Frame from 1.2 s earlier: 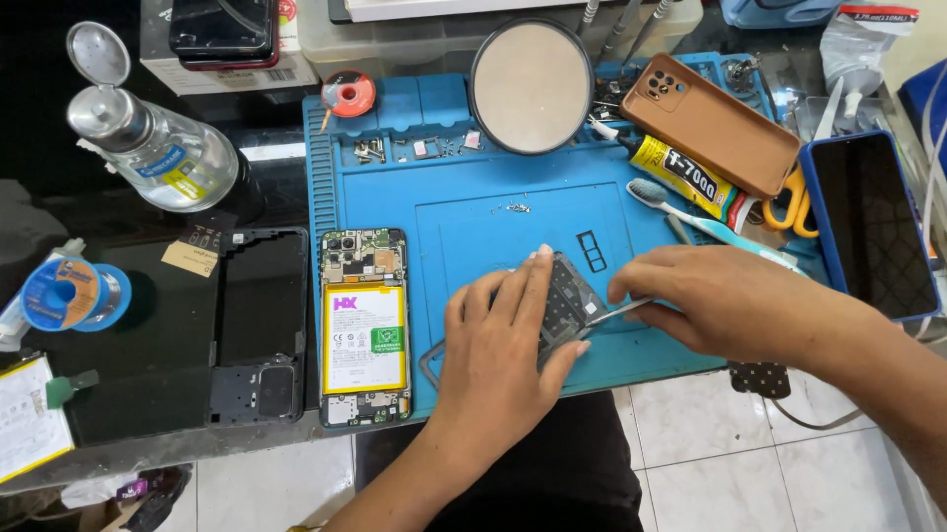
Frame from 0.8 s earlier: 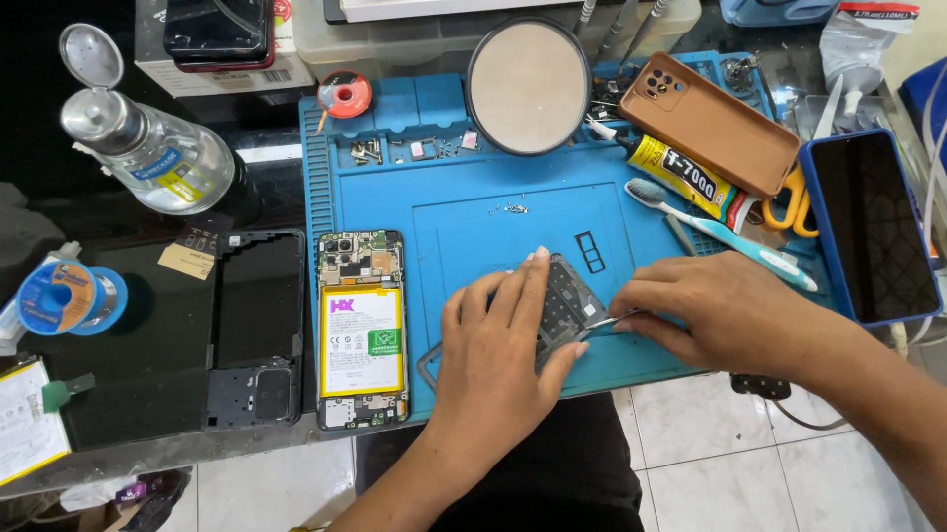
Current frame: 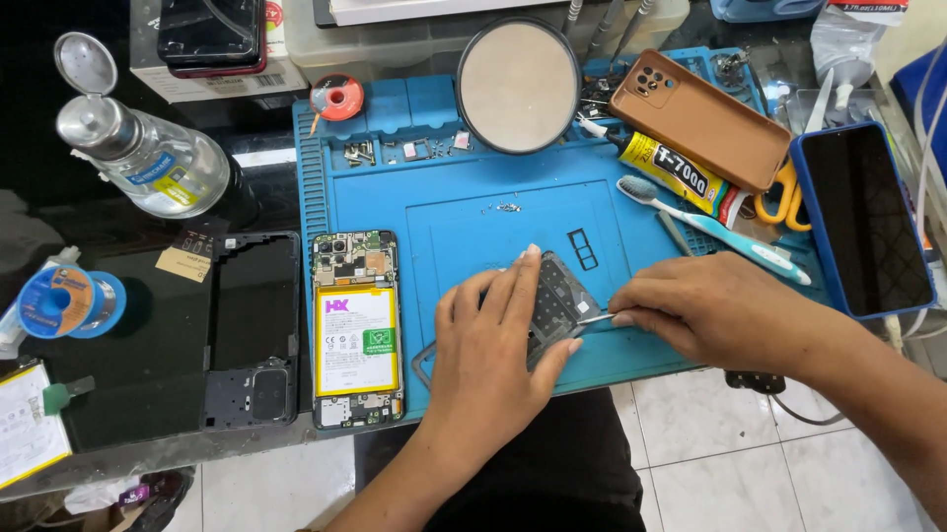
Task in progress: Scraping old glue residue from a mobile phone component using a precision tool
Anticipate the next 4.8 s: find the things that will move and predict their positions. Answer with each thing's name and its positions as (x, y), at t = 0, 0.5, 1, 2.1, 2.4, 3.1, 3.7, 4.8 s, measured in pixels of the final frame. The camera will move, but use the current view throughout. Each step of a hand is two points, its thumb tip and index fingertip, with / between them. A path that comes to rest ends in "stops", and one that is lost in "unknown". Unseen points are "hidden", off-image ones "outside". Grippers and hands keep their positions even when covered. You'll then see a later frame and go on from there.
thin metal precision scraping tool: (621, 313) (632, 311) (628, 315) (626, 312) (628, 314) (629, 308) (649, 308) (681, 318)
left hand: (576, 342)/(533, 253) (576, 344)/(533, 252) (576, 343)/(532, 252) (576, 343)/(532, 252) (576, 344)/(532, 253) (576, 345)/(533, 254) (574, 344)/(531, 253) (571, 352)/(542, 317)
right hand: (626, 323)/(618, 317) (636, 324)/(618, 301) (638, 331)/(620, 317) (628, 324)/(621, 311) (633, 321)/(628, 319) (639, 313)/(622, 305) (659, 314)/(652, 311) (679, 337)/(670, 312)

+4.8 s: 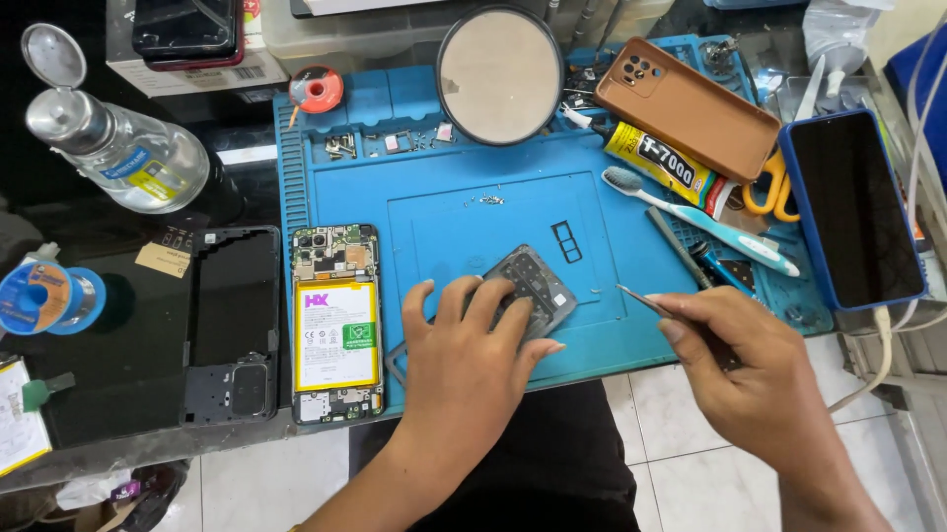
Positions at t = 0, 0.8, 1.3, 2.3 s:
thin metal precision scraping tool: (663, 310) (578, 332) (590, 351) (572, 379)
left hand: (553, 345)/(524, 310) (569, 391)/(584, 350) (585, 398)/(598, 376) (564, 435)/(571, 387)
right hand: (661, 329)/(652, 304) (691, 285)/(707, 257) (608, 326)/(586, 315) (586, 342)/(554, 358)

